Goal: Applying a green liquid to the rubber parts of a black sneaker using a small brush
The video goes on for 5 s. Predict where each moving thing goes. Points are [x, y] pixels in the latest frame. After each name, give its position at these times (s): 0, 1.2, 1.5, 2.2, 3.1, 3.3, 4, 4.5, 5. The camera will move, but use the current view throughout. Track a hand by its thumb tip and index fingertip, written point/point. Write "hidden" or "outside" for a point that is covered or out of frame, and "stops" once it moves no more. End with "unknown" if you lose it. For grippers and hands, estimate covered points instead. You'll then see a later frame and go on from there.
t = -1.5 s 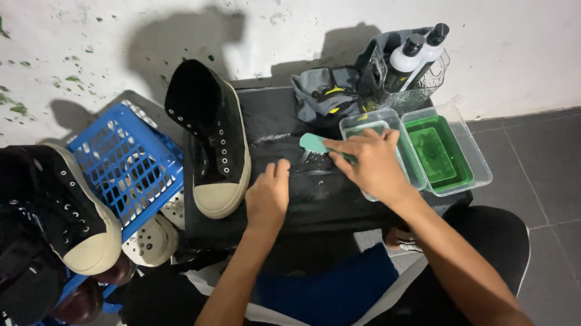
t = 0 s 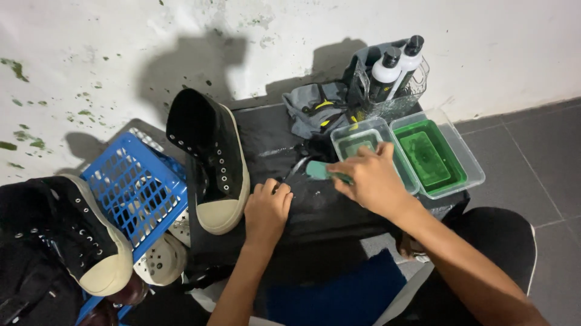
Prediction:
small mint-green brush: [329, 172] [319, 180] [315, 181] [317, 178] [318, 176] [335, 161] [384, 142] [327, 174] [329, 169]
right hand: [332, 179]/[333, 172] [324, 182]/[319, 179] [321, 184]/[318, 180] [325, 183]/[318, 178] [330, 182]/[322, 177] [345, 167]/[335, 162] [391, 144]/[390, 139] [338, 179]/[329, 175] [338, 174]/[331, 168]

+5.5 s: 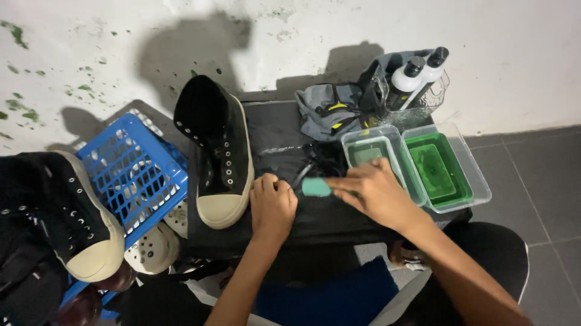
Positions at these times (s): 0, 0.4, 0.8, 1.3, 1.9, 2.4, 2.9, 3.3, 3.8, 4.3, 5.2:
small mint-green brush: [328, 187] [323, 182] [329, 176] [359, 159] [337, 181] [336, 181] [326, 189] [330, 181] [325, 183] [339, 169] [325, 176]
left hand: [289, 189]/[282, 191] [293, 190]/[285, 191] [294, 190]/[286, 191] [302, 213]/[296, 202] [304, 231]/[293, 205] [301, 219]/[292, 207] [302, 221]/[292, 208] [300, 221]/[292, 206] [302, 220]/[292, 200] [298, 217]/[292, 201] [296, 214]/[291, 202]
right hand: [335, 193]/[328, 188] [331, 184]/[327, 178] [332, 185]/[332, 180] [367, 162]/[367, 151] [340, 198]/[340, 179] [343, 192]/[338, 184] [333, 191]/[327, 188] [344, 186]/[333, 184] [337, 182]/[329, 188] [354, 173]/[340, 171] [337, 179]/[329, 180]

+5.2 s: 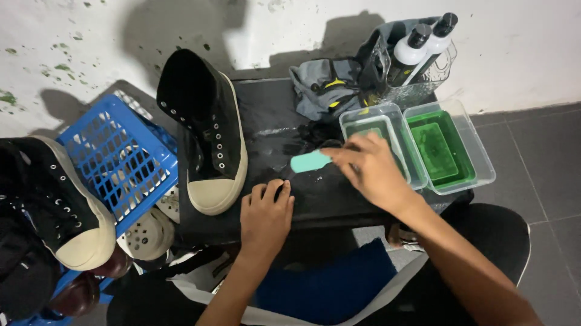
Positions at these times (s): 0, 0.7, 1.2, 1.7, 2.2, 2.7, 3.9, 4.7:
small mint-green brush: [321, 158] [332, 151] [326, 157] [322, 167] [305, 186] [306, 184] [308, 178] [310, 178]
left hand: [291, 198]/[286, 186] [296, 203]/[286, 186] [294, 201]/[286, 186] [289, 200]/[287, 189] [289, 199]/[285, 188] [287, 190]/[288, 184] [282, 198]/[282, 191] [281, 205]/[280, 192]
right hand: [334, 161]/[326, 162] [351, 160]/[333, 148] [341, 166]/[335, 165] [337, 183]/[325, 170] [310, 226]/[301, 191] [319, 214]/[301, 192] [319, 201]/[304, 185] [319, 200]/[306, 187]

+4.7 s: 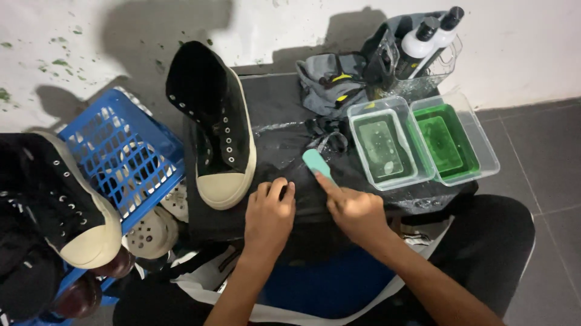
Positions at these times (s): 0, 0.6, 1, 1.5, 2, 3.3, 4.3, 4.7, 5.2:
small mint-green brush: [321, 170] [307, 188] [314, 181] [311, 186] [319, 177] [305, 178] [397, 139] [404, 136] [334, 170]
left hand: [291, 199]/[289, 186] [291, 201]/[290, 189] [293, 201]/[290, 186] [294, 201]/[291, 187] [297, 200]/[292, 186] [299, 200]/[290, 184] [293, 202]/[294, 183] [294, 203]/[294, 185] [296, 215]/[289, 190]
right hand: [331, 192]/[318, 179] [327, 207]/[308, 197] [327, 204]/[319, 204] [321, 206]/[314, 204] [327, 198]/[310, 180] [311, 199]/[311, 198] [403, 154]/[398, 140] [409, 153]/[405, 137] [350, 196]/[339, 170]

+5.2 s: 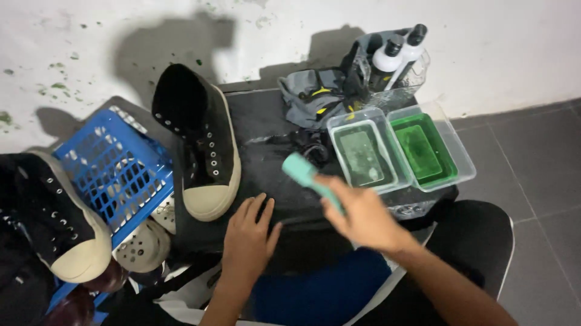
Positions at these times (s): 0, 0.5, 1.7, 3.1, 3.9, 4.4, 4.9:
small mint-green brush: [310, 179] [285, 192] [292, 187] [294, 186] [295, 195] [295, 192] [296, 184]
black shoelace: [309, 149] [299, 156] [302, 151] [300, 151] [310, 155] [300, 155] [295, 155]
left hand: [280, 224]/[272, 200] [281, 230]/[270, 205] [275, 214]/[272, 197] [276, 217]/[273, 200] [298, 156]/[301, 148] [272, 170]/[283, 156] [275, 207]/[272, 199]
right hand: [327, 204]/[315, 179] [302, 213]/[288, 193] [303, 205]/[296, 197] [304, 202]/[300, 196] [303, 213]/[306, 209] [311, 209]/[299, 186] [312, 205]/[302, 182]

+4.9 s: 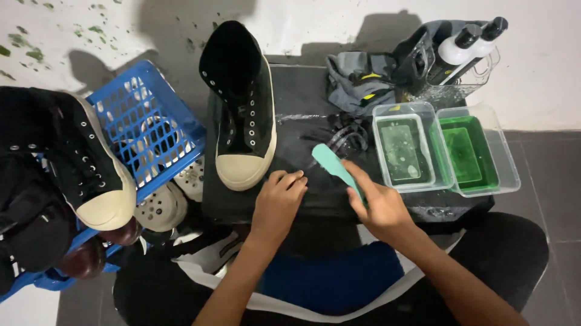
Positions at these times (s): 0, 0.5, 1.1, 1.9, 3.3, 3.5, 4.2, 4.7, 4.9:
small mint-green brush: [337, 168] [317, 156] [312, 157] [343, 170] [350, 168] [349, 168] [336, 175] [339, 172] [334, 179]
right hand: [350, 192]/[343, 166] [331, 179]/[333, 169] [334, 167]/[329, 162] [355, 190]/[344, 169] [361, 192]/[353, 172] [355, 193]/[353, 184] [347, 196]/[344, 188] [345, 193]/[346, 200] [341, 198]/[344, 204]

